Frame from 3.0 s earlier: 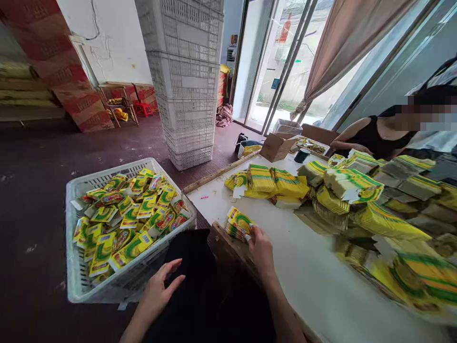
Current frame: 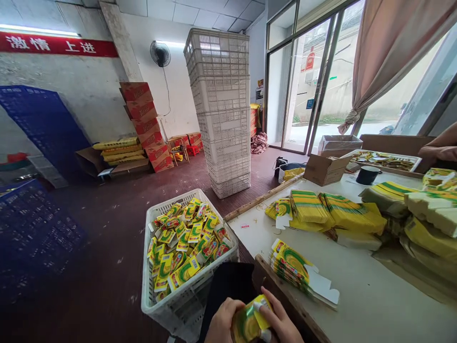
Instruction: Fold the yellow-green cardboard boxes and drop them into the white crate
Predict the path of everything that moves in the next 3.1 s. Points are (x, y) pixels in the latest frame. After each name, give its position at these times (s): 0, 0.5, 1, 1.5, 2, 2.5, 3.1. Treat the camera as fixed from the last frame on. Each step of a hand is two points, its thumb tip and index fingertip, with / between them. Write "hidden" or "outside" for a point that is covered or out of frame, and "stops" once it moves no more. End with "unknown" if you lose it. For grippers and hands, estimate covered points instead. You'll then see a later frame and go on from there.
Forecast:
left hand: outside/(247, 312) (253, 338)/(249, 306) (247, 339)/(248, 300) (249, 341)/(250, 301) outside/(251, 315) (250, 342)/(252, 304) (226, 298)/(224, 283)

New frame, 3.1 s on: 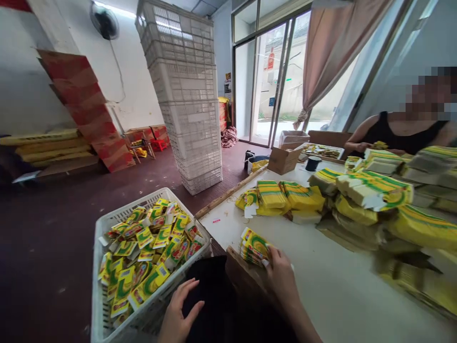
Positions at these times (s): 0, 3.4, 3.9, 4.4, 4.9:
yellow-green cardboard box: (257, 244) (217, 320) (177, 258) hidden hidden
yellow-green cardboard box: hidden hidden (260, 246) (258, 242) (201, 302)
right hand: (270, 262)/(262, 250) (223, 335)/(218, 311) (243, 293)/(241, 267) (269, 258)/(268, 247) (209, 340)/(211, 304)

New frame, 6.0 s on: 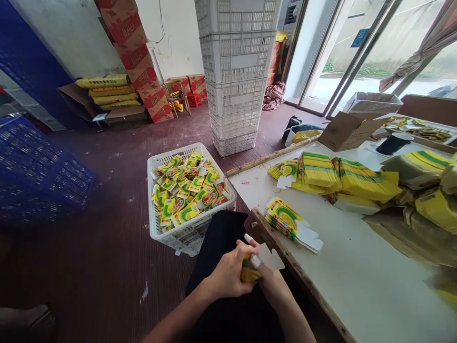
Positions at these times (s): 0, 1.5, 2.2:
left hand: (250, 282)/(256, 252) (203, 205)/(185, 188) (251, 258)/(250, 239)
right hand: (253, 250)/(244, 234) (279, 232)/(282, 222) (291, 229)/(289, 223)

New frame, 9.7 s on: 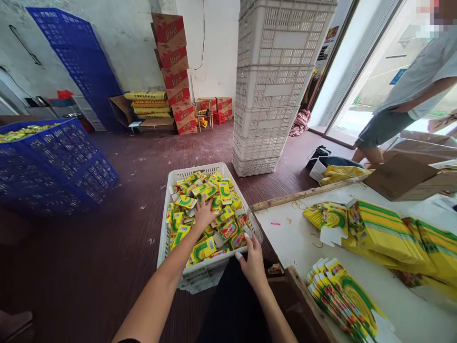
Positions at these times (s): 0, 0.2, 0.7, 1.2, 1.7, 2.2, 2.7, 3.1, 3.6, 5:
white plastic crate of folded boxes: (206, 221) (206, 221) (209, 221) (202, 225) (203, 224) (207, 215) (207, 211) (206, 223) (204, 218) (200, 216)
left hand: (219, 211)/(212, 199) (216, 202)/(209, 194) (211, 200)/(209, 184) (163, 249)/(162, 245) (169, 241)/(167, 235) (165, 246)/(166, 241) stops
right hand: (241, 252)/(242, 237) (240, 251)/(239, 236) (241, 254)/(237, 243) (234, 255)/(234, 244) (233, 240)/(233, 235) (235, 243)/(235, 238) (236, 245)/(234, 240) (232, 251)/(234, 245) (233, 211)/(233, 206) (249, 303)/(240, 293)

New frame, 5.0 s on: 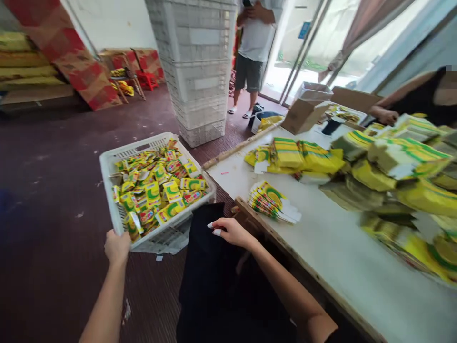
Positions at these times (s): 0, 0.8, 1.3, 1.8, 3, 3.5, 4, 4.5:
yellow-green cardboard box: (274, 197) (266, 199) (267, 200) (242, 232) (227, 254) (217, 265) (234, 257) (239, 247)
white plastic crate of folded boxes: (157, 191) (166, 192) (173, 198) stops
left hand: (126, 230)/(122, 228) (144, 246)/(123, 245) (191, 240)/(186, 235) (239, 261)/(237, 237) (211, 252)/(226, 239) (209, 253)/(219, 247) (226, 247)/(230, 242) (234, 245)/(233, 239)
right hand: (215, 231)/(207, 229) (273, 215)/(267, 201) (274, 214)/(275, 201) (251, 249)/(254, 226) (230, 273)/(226, 250) (223, 291)/(219, 264) (236, 272)/(232, 252) (244, 255)/(234, 243)

